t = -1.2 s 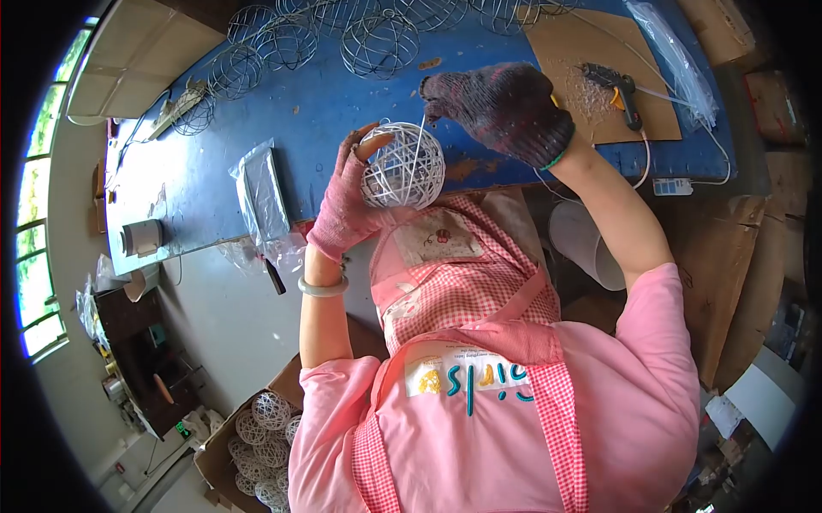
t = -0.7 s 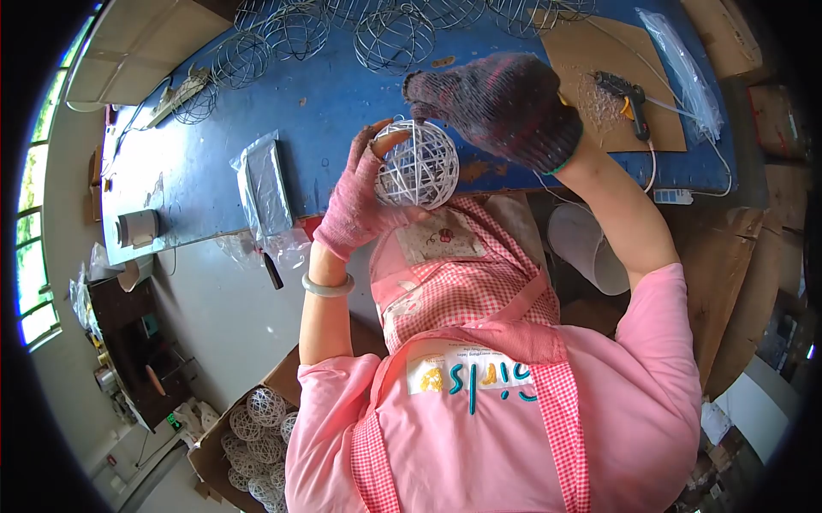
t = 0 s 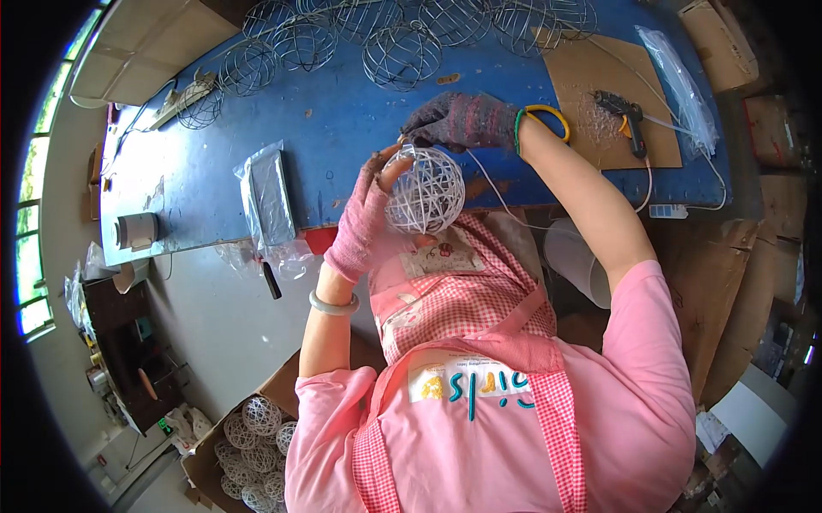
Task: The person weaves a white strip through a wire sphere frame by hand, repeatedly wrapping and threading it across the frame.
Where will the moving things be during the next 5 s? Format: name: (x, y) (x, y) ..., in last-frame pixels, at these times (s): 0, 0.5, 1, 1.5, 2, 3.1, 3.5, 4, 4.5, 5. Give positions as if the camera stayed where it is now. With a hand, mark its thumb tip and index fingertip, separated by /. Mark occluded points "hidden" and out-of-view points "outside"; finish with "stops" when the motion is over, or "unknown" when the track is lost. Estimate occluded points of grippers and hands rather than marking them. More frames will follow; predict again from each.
white woven wire sphere: (423, 190) (418, 157) (425, 154) (423, 141) (446, 148) (446, 152) (447, 151) (437, 147) (432, 135) (422, 119)
long white weaving strip: (492, 186) (486, 203) (506, 198) (499, 182) (525, 196) (528, 194) (505, 190) (476, 187) (444, 183) (445, 170)
left hand: (443, 244)/(414, 154) (423, 193)/(401, 121) (427, 160)/(414, 112) (405, 123)/(406, 94) (457, 140)/(440, 102) (459, 153)/(443, 111) (456, 146)/(447, 109) (450, 122)/(450, 108) (421, 97)/(419, 89) (393, 78)/(401, 72)
right hand: (419, 140)/(416, 138) (425, 152)/(417, 134) (434, 143)/(425, 128) (422, 101)/(417, 96) (465, 109)/(454, 97) (465, 107)/(471, 97) (491, 180)/(481, 160) (478, 165)/(475, 155) (468, 211)/(469, 204) (468, 187)/(465, 177)

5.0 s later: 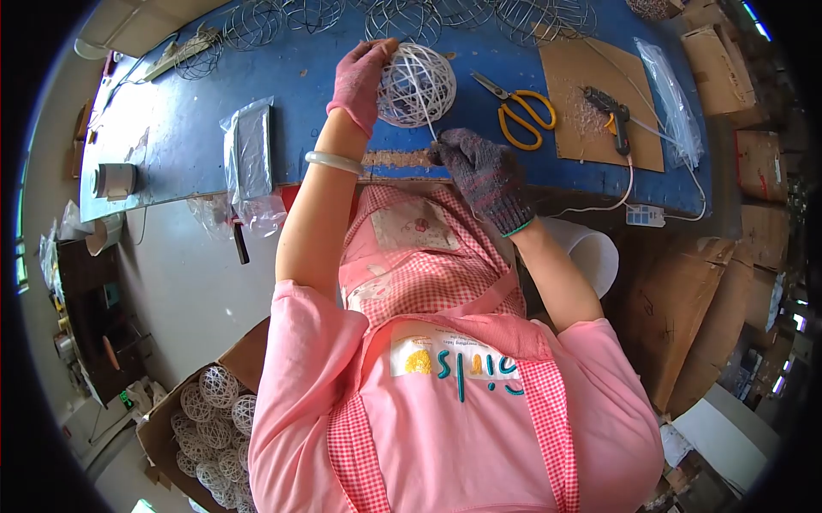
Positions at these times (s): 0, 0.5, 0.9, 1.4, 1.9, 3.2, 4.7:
white woven wire sphere: (415, 86) (406, 83) (405, 86) (410, 116) (465, 204) (460, 263) (454, 255)
long white weaving strip: (432, 131) (465, 178) (470, 167) hidden hidden hidden (496, 249)
left hand: (394, 43)/(402, 40) (375, 48)/(393, 49) (379, 82)/(392, 73) (400, 112)/(417, 93) (450, 142)/(474, 164) (460, 284)/(476, 220) (457, 254)/(460, 223)
right hand: (452, 150)/(451, 140) (459, 113)/(454, 121) (469, 101)/(460, 109) (475, 129)/(471, 116) (498, 262)/(506, 238) (504, 222)/(488, 213) (494, 230)/(473, 221)

